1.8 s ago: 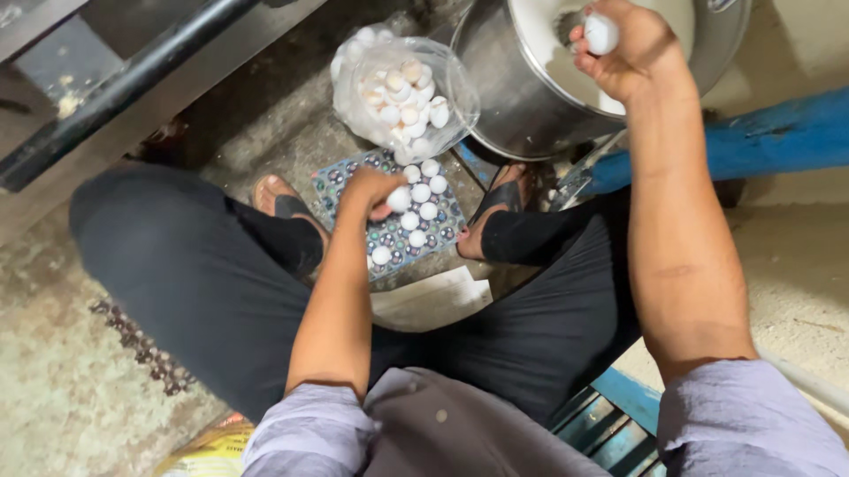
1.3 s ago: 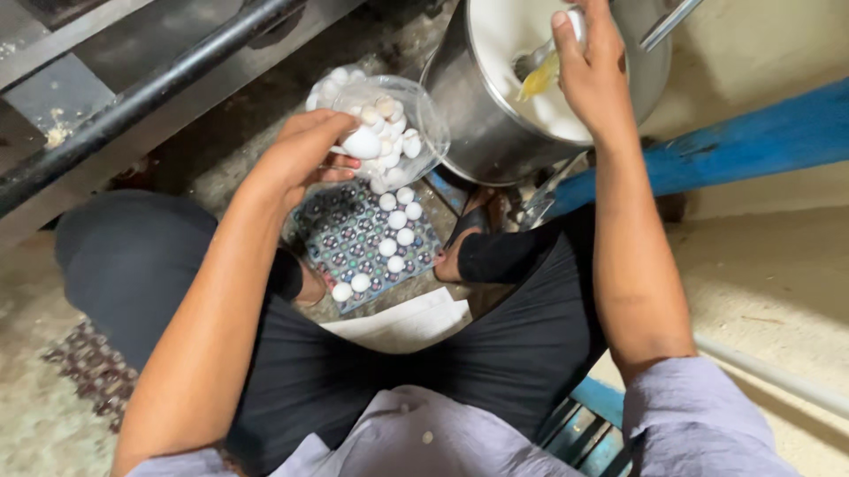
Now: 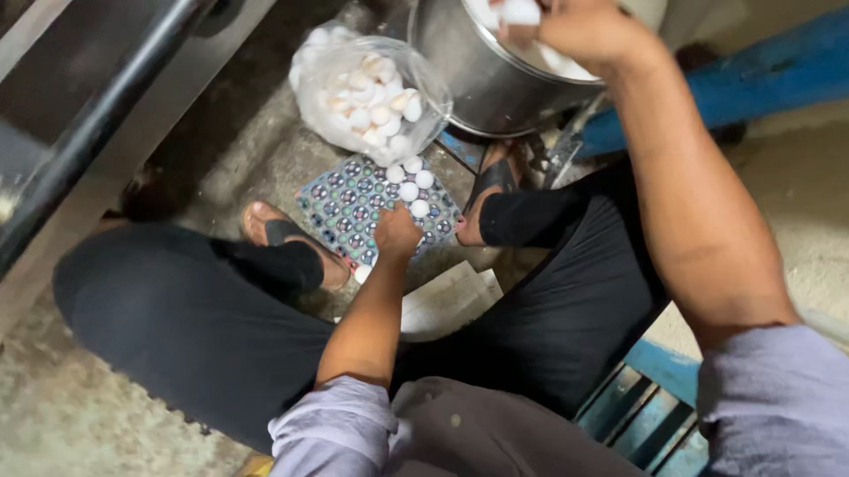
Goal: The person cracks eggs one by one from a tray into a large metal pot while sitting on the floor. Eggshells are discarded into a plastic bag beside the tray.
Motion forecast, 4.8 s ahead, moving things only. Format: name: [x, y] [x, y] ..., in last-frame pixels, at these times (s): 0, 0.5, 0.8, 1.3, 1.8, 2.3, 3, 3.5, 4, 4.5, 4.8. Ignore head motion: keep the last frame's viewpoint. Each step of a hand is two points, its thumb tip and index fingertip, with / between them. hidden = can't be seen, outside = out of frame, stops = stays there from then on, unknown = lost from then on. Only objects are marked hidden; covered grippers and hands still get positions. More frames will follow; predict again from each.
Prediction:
white egg: [520, 13] outside outside outside outside outside hidden hidden hidden hidden hidden
white egg: [401, 215] [407, 216] [422, 185] [337, 86] [342, 97] [333, 98] [381, 113] outside outside outside outside
white egg: [419, 208] [419, 208] [419, 208] [419, 208] [419, 208] [419, 208] [419, 208] [419, 208] [419, 208] [416, 208] [401, 167]
left hand: [417, 227]/[400, 210] [412, 226]/[399, 213] [431, 199]/[413, 184] [347, 97]/[337, 74] [353, 109]/[336, 86] [348, 111]/[328, 88] [374, 99]/[347, 95] [400, 218]/[385, 205] [411, 217]/[404, 202] [422, 217]/[410, 206] [411, 174]/[390, 180]
right hand: [509, 24]/[507, 20] outside outside outside outside outside [400, 72]/[379, 82] outside outside outside [399, 4]/outside

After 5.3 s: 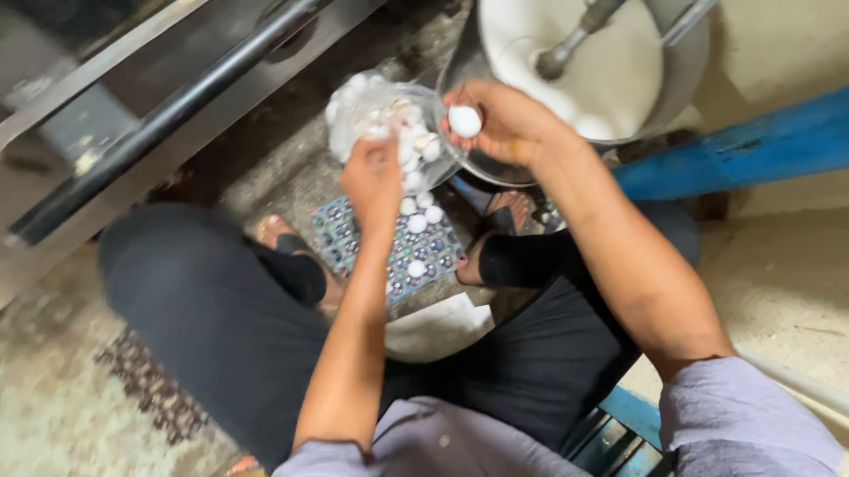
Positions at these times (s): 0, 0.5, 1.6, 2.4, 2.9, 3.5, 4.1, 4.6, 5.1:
white egg: [464, 121] [550, 45] [550, 22] hidden hidden hidden hidden hidden hidden
white egg: [417, 268] hidden [394, 162] [520, 51] [516, 85] [582, 62] [613, 4] hidden hidden
white egg: [375, 284] [375, 284] [375, 284] [375, 284] [387, 280] [400, 276] [417, 195] [363, 122] [538, 40]
left hand: [396, 133]/[388, 149] [418, 273]/[418, 255] [405, 178]/[392, 144] [353, 136]/[347, 144] [387, 280]/[370, 257] [409, 274]/[399, 240] [412, 198]/[399, 159] [390, 129]/[354, 111] [358, 226]/[334, 233]
right hand: [459, 92]/[448, 99] [524, 71]/[527, 50] [534, 15]/outside [502, 70]/[505, 45] [509, 102]/[507, 77] [571, 39]/[567, 45] outside [410, 83]/[420, 46] [508, 55]/[523, 35]

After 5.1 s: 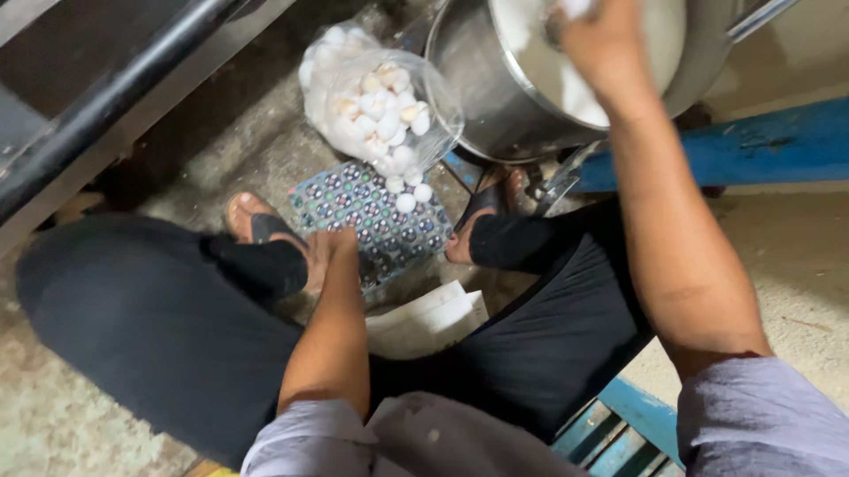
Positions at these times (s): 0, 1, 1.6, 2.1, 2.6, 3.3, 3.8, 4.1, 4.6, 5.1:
white egg: [574, 7] [622, 5] outside hidden hidden hidden hidden hidden hidden hidden
white egg: hidden [412, 216] [383, 146] [387, 99] [470, 57] [582, 0] outside [597, 6] [501, 42] hidden
white egg: [405, 203] [405, 203] [405, 203] [405, 203] [405, 203] [414, 192] [418, 191] [419, 190] [398, 170] [470, 106]
left hand: [352, 206]/[326, 214] [423, 201]/[408, 200] [381, 138]/[367, 114] [390, 108]/[347, 63] [385, 185]/[370, 181] [422, 202]/[404, 189] [431, 199]/[410, 193] [432, 199]/[409, 192] [412, 174]/[392, 185] [420, 119]/[407, 138]
right hand: [527, 18]/outside outside outside [423, 47]/[411, 50] unknown

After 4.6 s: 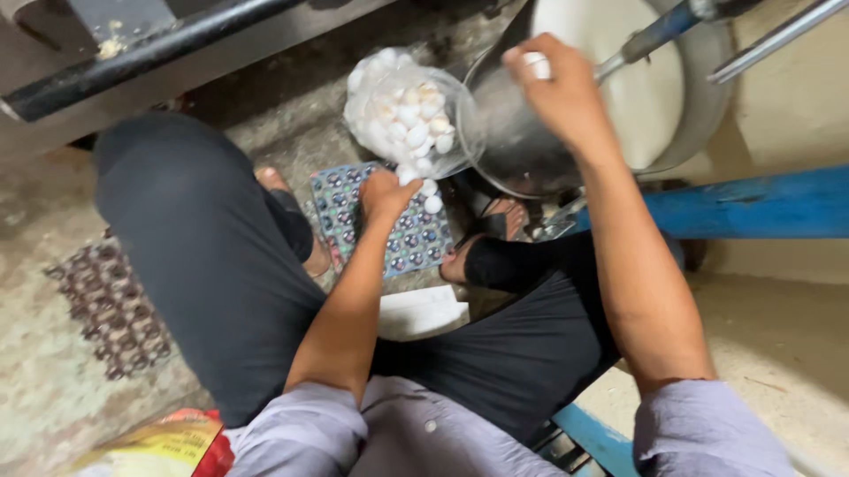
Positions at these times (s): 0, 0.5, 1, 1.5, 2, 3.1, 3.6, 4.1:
white egg: [409, 178] [494, 122] [551, 86] [606, 77] [603, 72] hidden hidden hidden
white egg: hidden hidden hidden [401, 189] [420, 184] [429, 135] [505, 84] [606, 61]
clear plastic bag of eggshells: [407, 114] [407, 114] [407, 114] [407, 114] [407, 114] [407, 114] [407, 114] [398, 77]
left hand: [420, 184]/[399, 191] [446, 125]/[429, 141] [415, 201]/[389, 188] [415, 187]/[396, 181] [429, 188]/[409, 182] [445, 142]/[418, 130] [442, 163]/[434, 180] [436, 144]/[433, 141]
right hand: [512, 65]/[521, 49] [491, 90]/[475, 108] [534, 86]/[544, 72] [605, 36]/[594, 49] [599, 40]/[589, 61] [463, 91]/[471, 81] [512, 54]/[501, 67] [605, 25]/[605, 25]

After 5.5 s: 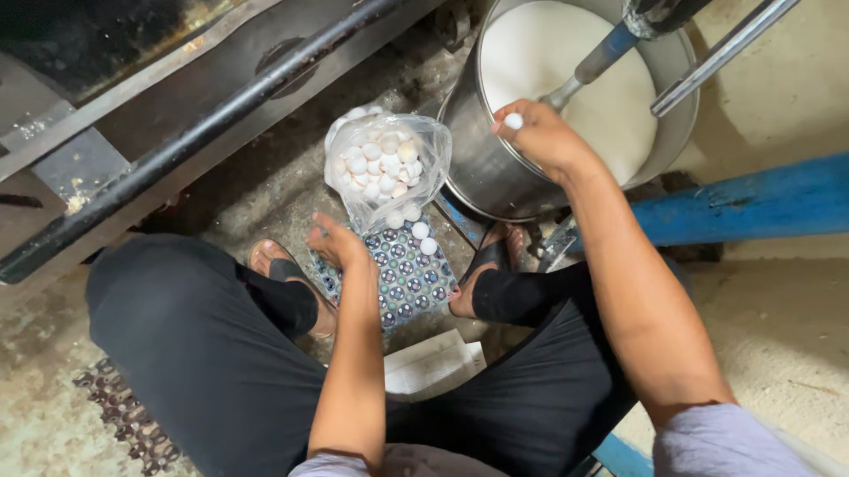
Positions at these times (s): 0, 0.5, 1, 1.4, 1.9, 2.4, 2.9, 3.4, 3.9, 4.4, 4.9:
white egg: [513, 121] [561, 112] [543, 83] hidden hidden hidden hidden hidden hidden hidden hidden
white egg: [394, 220] [394, 220] [388, 224] [384, 227] [378, 231] [379, 238] [392, 232] [406, 234] [424, 236] [478, 139] [553, 105]
white egg: [428, 246] [428, 246] [428, 246] [428, 246] [440, 234] [440, 219] [547, 100] [577, 93] [466, 125] hidden hidden
left hand: [323, 212]/[318, 232] [419, 250]/[396, 236] [410, 229]/[387, 225] [395, 222]/[378, 221] [367, 232]/[365, 234] [367, 236]/[372, 249] [378, 221]/[382, 231] [394, 222]/[397, 232] [412, 225]/[417, 231] [413, 213]/[404, 208] [419, 243]/[401, 230]
right hand: [500, 120]/[501, 115] [543, 85]/[541, 92] [519, 76]/[528, 59] [424, 145]/[427, 119] [434, 235]/[447, 217] [434, 207]/[436, 199] [534, 107]/[533, 78] [567, 74]/[568, 75] [452, 125]/[453, 98] [485, 114]/[474, 118] [544, 83]/[540, 87]

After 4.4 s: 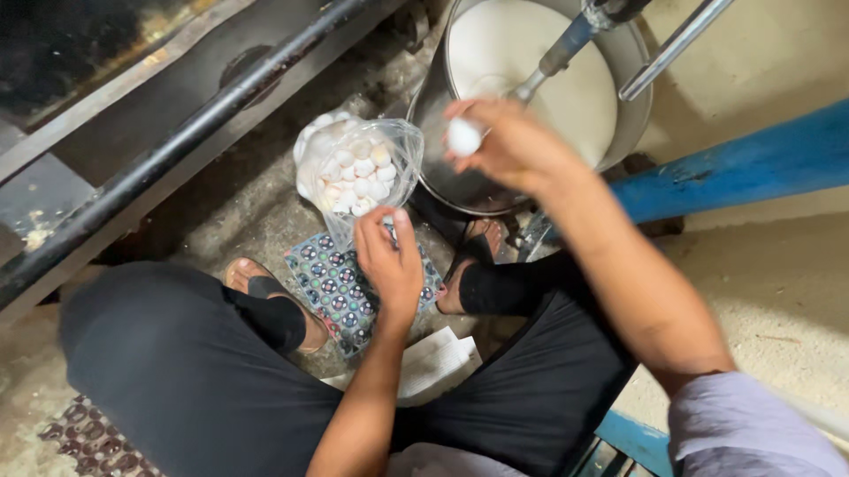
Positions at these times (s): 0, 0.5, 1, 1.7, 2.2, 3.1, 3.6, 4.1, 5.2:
white egg: [463, 135] [531, 96] [539, 76] hidden hidden hidden hidden hidden hidden
white egg: [406, 228] [406, 228] [398, 232] [459, 155] [508, 94] [525, 70] hidden hidden hidden
white egg: [400, 210] [400, 210] [400, 210] [400, 210] [400, 210] [423, 229] [414, 182] [506, 101] [528, 53]
clear plastic bag of eggshells: [357, 172] [357, 172] [357, 172] [357, 172] [357, 172] [357, 172] [357, 172] [368, 161] [348, 157]
left hand: [406, 215]/[395, 212] [408, 249]/[388, 237] [406, 239]/[391, 229] [464, 173]/[437, 173] [419, 248]/[401, 235] [432, 230]/[411, 224] [430, 203]/[394, 190] [369, 198]/[379, 207] [359, 204]/[348, 222]
right hand: [467, 110]/[456, 115] [520, 75]/[516, 80] [523, 74]/[526, 67] [455, 121]/[450, 127] [497, 98]/[494, 85] [502, 73]/[506, 62] [408, 150]/[401, 154] [496, 102]/[497, 87] [510, 57]/[515, 44]

